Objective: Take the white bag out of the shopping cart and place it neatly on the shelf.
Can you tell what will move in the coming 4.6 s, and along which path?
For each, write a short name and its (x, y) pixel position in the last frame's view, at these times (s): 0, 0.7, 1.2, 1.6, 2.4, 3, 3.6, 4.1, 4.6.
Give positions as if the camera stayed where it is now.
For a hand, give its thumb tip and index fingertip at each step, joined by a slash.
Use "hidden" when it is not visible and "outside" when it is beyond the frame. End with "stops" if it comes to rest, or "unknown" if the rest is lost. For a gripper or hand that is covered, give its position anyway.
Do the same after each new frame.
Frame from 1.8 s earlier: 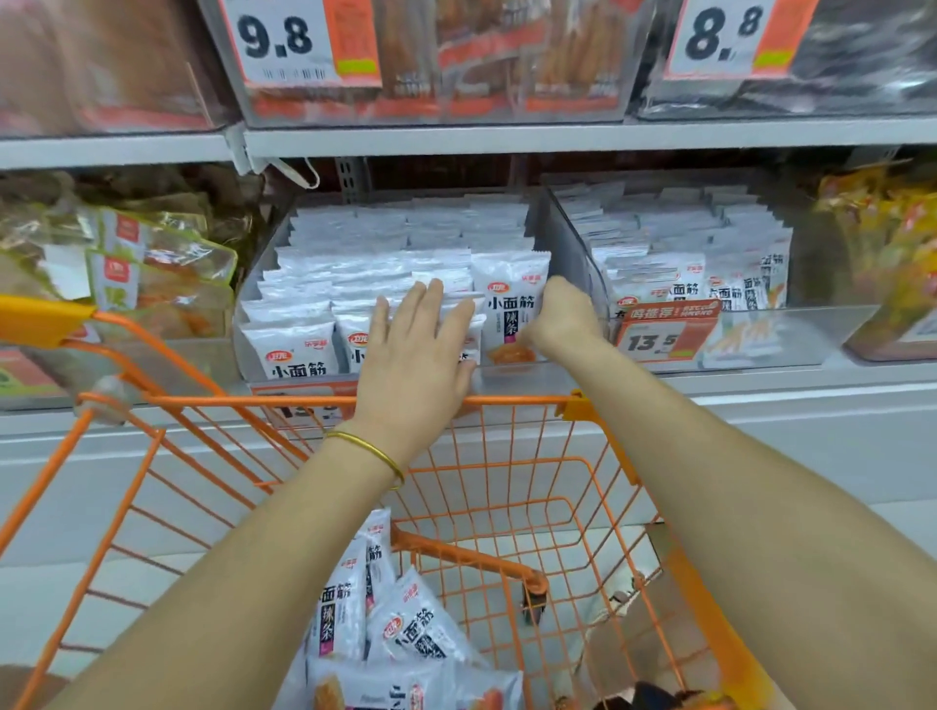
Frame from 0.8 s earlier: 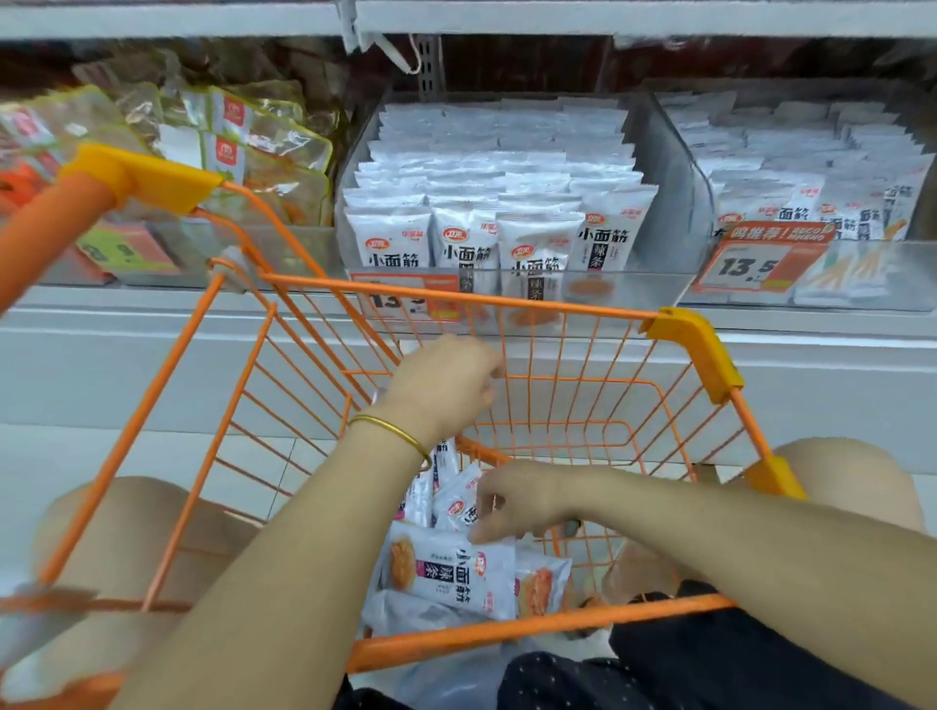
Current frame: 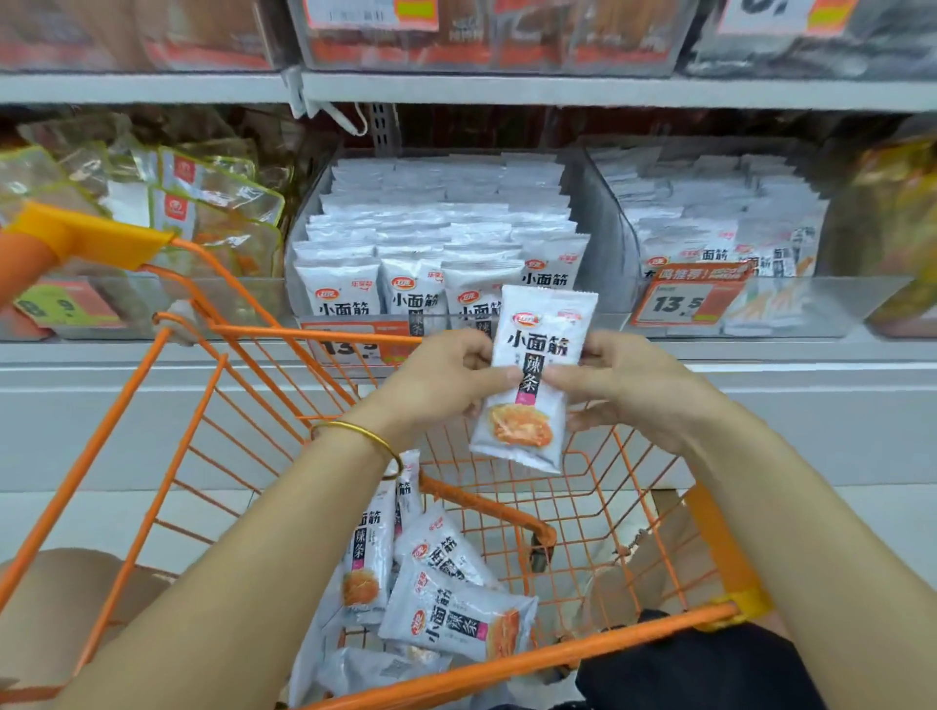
white snack bag: (530, 378) (548, 275) (556, 287) (550, 290) (550, 290) hidden hidden hidden hidden
white snack bag: (457, 616) (457, 616) (457, 616) (457, 616) (481, 510) (580, 285) (550, 290) (548, 294) (546, 299)
left hand: (516, 373)/(511, 377) (486, 317)/(501, 251) (446, 345)/(460, 300) (419, 378)/(435, 369) (470, 397)/(457, 402) (509, 256)/(499, 237) (504, 268)/(491, 252) (452, 299)/(471, 270) (457, 299)/(472, 264)
right hand: (537, 371)/(530, 360) (561, 288)/(577, 271) (583, 268)/(603, 251) (430, 497)/(454, 505) (491, 508)/(467, 488) (579, 276)/(579, 262) (558, 299)/(581, 291) (539, 295)/(567, 282) (541, 295)/(578, 277)

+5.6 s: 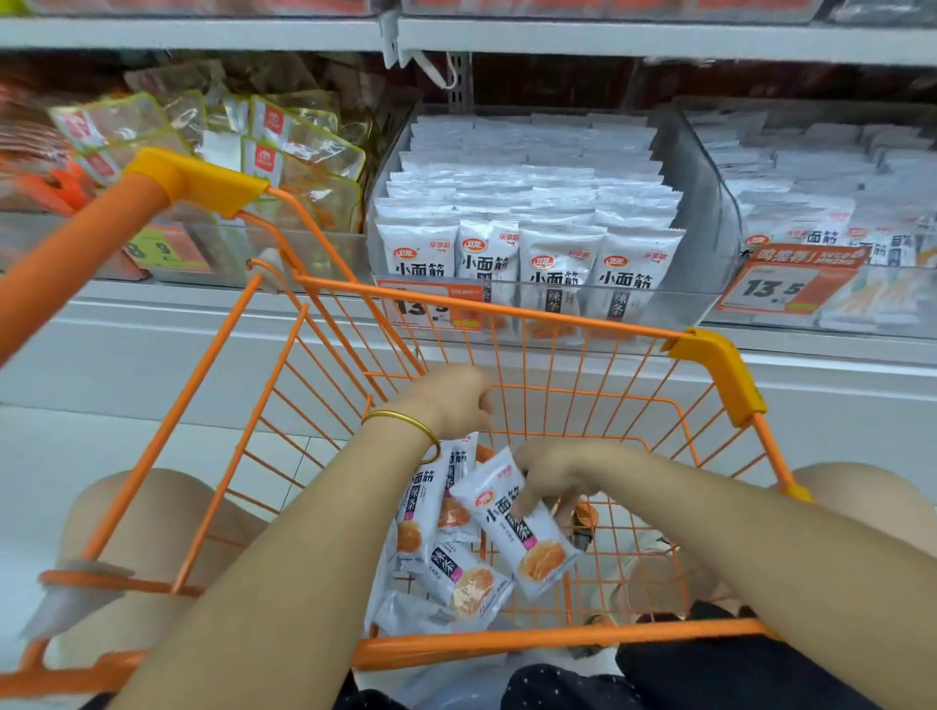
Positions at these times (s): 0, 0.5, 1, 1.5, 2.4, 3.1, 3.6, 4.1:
white snack bag: (515, 521) (597, 373) (665, 219) (657, 250) (649, 256) (641, 260) (635, 271) (635, 271)
left hand: (489, 413)/(484, 414) (606, 314)/(582, 313) (657, 185)/(653, 147) (647, 211)/(636, 181) (623, 238)/(609, 244) (602, 245)/(598, 242) (527, 385)/(526, 380) (461, 478)/(457, 461)
right hand: (515, 514)/(506, 502) (597, 374)/(575, 341) (652, 230)/(666, 206) (636, 272)/(658, 266) (629, 281)/(663, 274) (628, 272)/(670, 269) (558, 405)/(553, 406) (460, 518)/(484, 524)

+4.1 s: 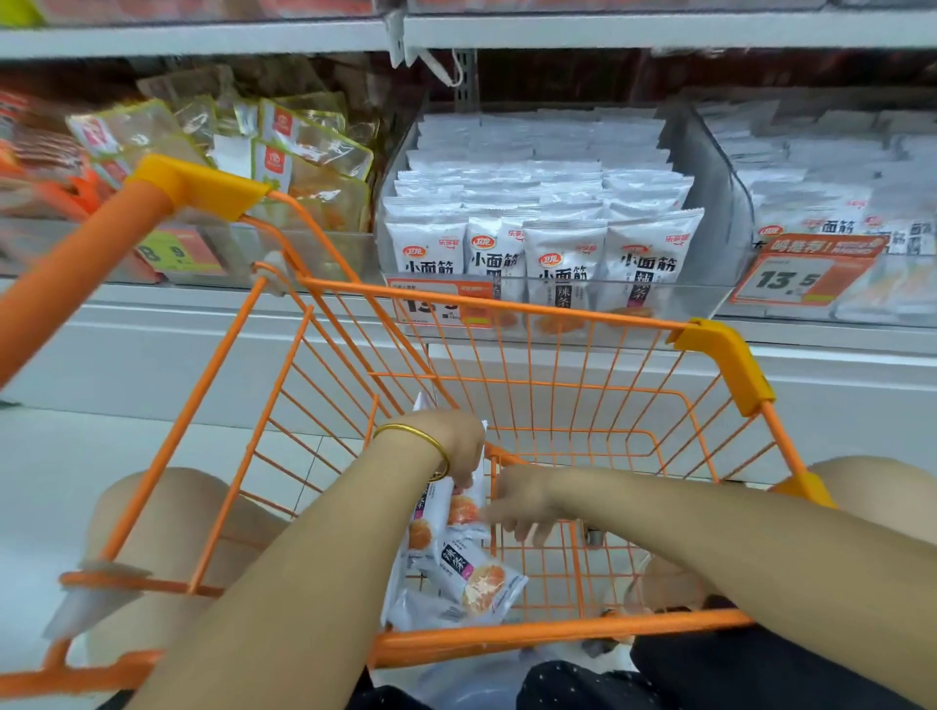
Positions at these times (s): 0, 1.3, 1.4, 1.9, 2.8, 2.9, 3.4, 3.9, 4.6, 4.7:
white snack bag: (467, 493) (408, 181) (413, 198) (401, 221) (383, 223) (373, 217) stops
white snack bag: (429, 515) (429, 515) (429, 515) (429, 515) (429, 515) (429, 515) (427, 503) (459, 475) (501, 182) (504, 193)
left hand: (472, 474)/(468, 458) (412, 210)/(404, 176) (418, 228)/(411, 201) (416, 241)/(392, 229) (416, 257)/(379, 243) (393, 244)/(368, 218) (413, 275)/(435, 252) (416, 256)/(430, 228) (494, 192)/(489, 153) (493, 209)/(489, 175)
right hand: (472, 515)/(495, 521) (436, 226)/(445, 211) (440, 242)/(449, 227) (438, 252)/(464, 256) (474, 238)/(464, 230) (475, 272)/(465, 270) (430, 467)/(452, 437) (476, 469)/(459, 453) (520, 194)/(518, 170) (516, 213)/(524, 201)

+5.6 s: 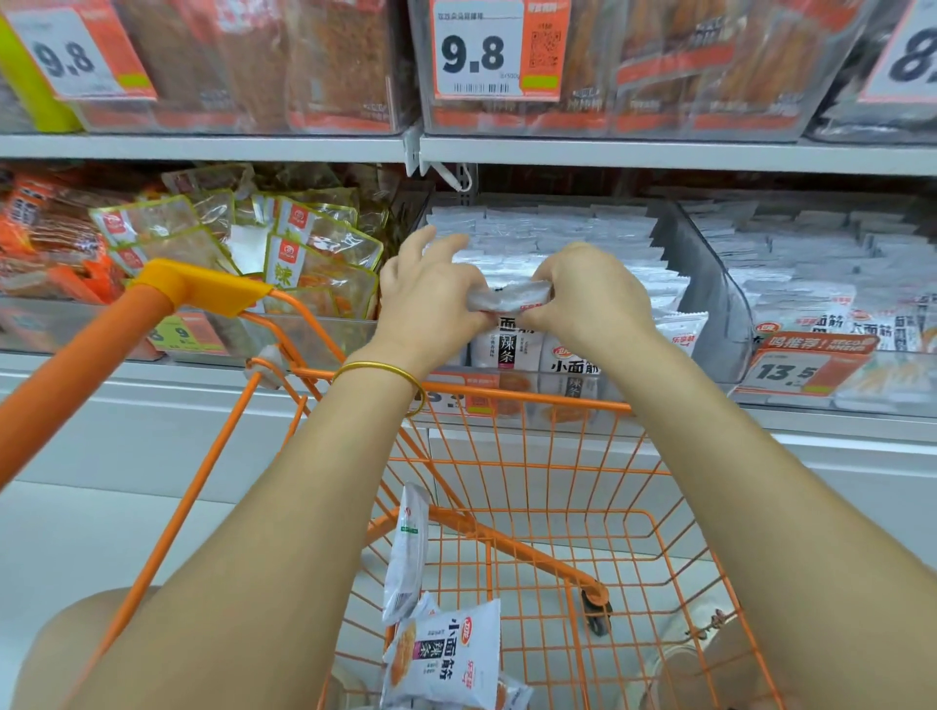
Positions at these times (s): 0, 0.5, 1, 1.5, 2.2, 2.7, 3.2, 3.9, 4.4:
white snack bag: (508, 300) (508, 318) (505, 324) (510, 349) (508, 362) stops
white snack bag: (444, 654) (444, 654) (444, 654) (444, 654) (481, 628) (519, 392) (452, 181) (429, 249) (421, 263)
left hand: (495, 312)/(482, 298) (494, 321)/(489, 307) (487, 314)/(479, 299) (467, 327)/(463, 296) (452, 374)/(452, 353) (525, 369)/(515, 388) (408, 315)/(412, 303) (412, 316)/(390, 280) (409, 319)/(390, 284)
right hand: (523, 310)/(538, 301) (517, 329)/(531, 322) (521, 337)/(542, 326) (532, 319)/(534, 301) (489, 587)/(492, 569) (548, 306)/(550, 312) (447, 231)/(455, 204) (435, 288)/(451, 286) (435, 295)/(456, 302)

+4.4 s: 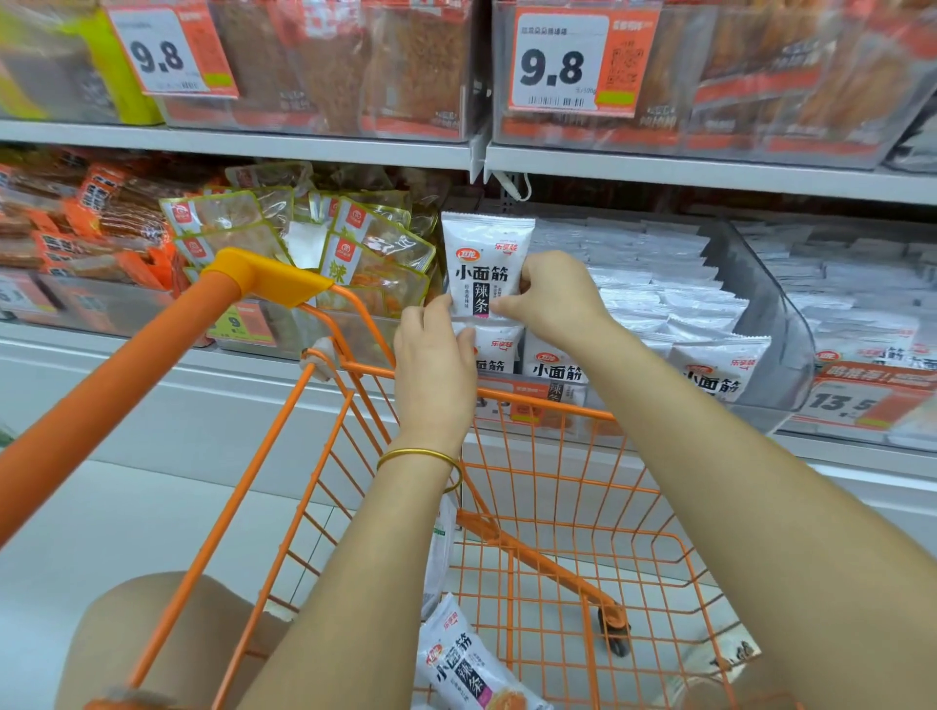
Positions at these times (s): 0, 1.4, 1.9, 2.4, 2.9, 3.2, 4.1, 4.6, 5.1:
white snack bag: (471, 666) (496, 638) (671, 236) (585, 264) (564, 285) (572, 281) stops
white snack bag: outside outside outside outside outside outside (538, 588) (590, 527) (756, 260)
left hand: (464, 324)/(447, 289) (514, 422)/(509, 439) (517, 342)/(532, 315) (517, 342)/(531, 316) (509, 352)/(527, 319) (506, 379)/(510, 366) (516, 500)/(542, 487) (587, 479)/(570, 470) (606, 309)/(618, 260)
right hand: (491, 302)/(513, 310) (506, 652)/(496, 625) (652, 272)/(658, 251) (583, 297)/(580, 269) (572, 314)/(600, 274) (554, 454)/(553, 446) (579, 555)/(566, 574) (590, 525)/(583, 508) (759, 284)/(780, 277)

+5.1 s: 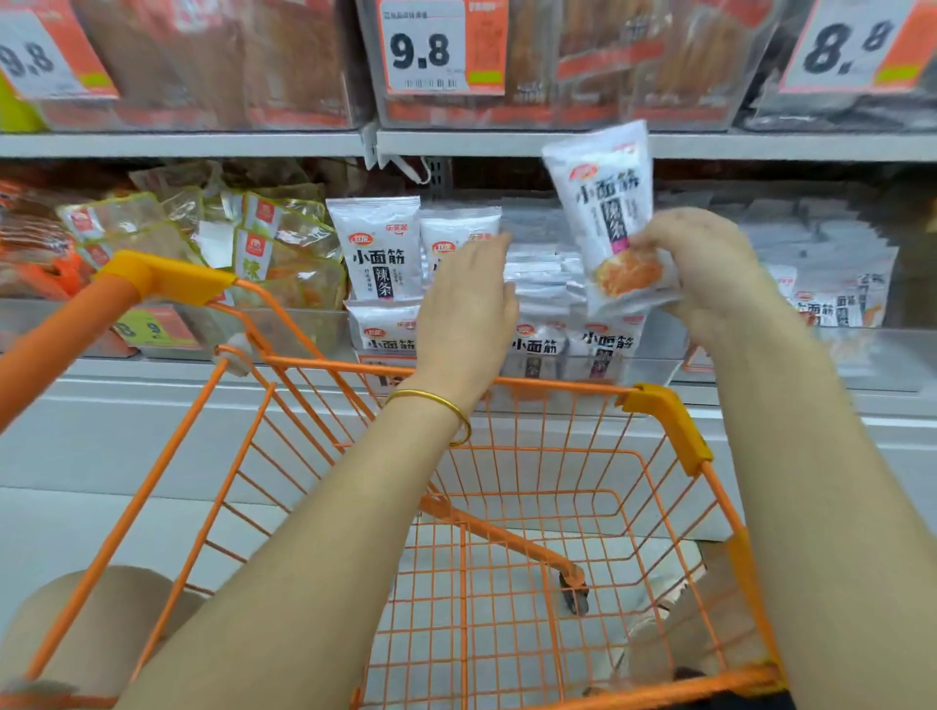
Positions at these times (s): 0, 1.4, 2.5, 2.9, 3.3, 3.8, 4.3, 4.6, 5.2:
white snack bag: (612, 220) (532, 256) (532, 256) (532, 256) (532, 256) (532, 256) (558, 233) (551, 274) (558, 272)
white snack bag: (377, 556) (377, 556) (393, 563) (541, 445) (688, 173) (628, 238) (619, 244) (640, 242) (622, 254)
left hand: (496, 279)/(504, 232) (482, 330)/(503, 303) (411, 507)/(404, 506) (512, 378)/(540, 373) (569, 305)/(571, 291) (601, 301)/(579, 301) (562, 266)/(566, 254) (543, 225)/(538, 215) (543, 240)/(520, 243)
right hand: (626, 242)/(636, 234) (574, 258)/(584, 234) (489, 519)/(494, 514) (514, 452)/(511, 429) (647, 230)/(661, 194) (621, 289)/(616, 269) (622, 276)/(627, 277) (628, 269)/(630, 274) (650, 250)/(614, 290)

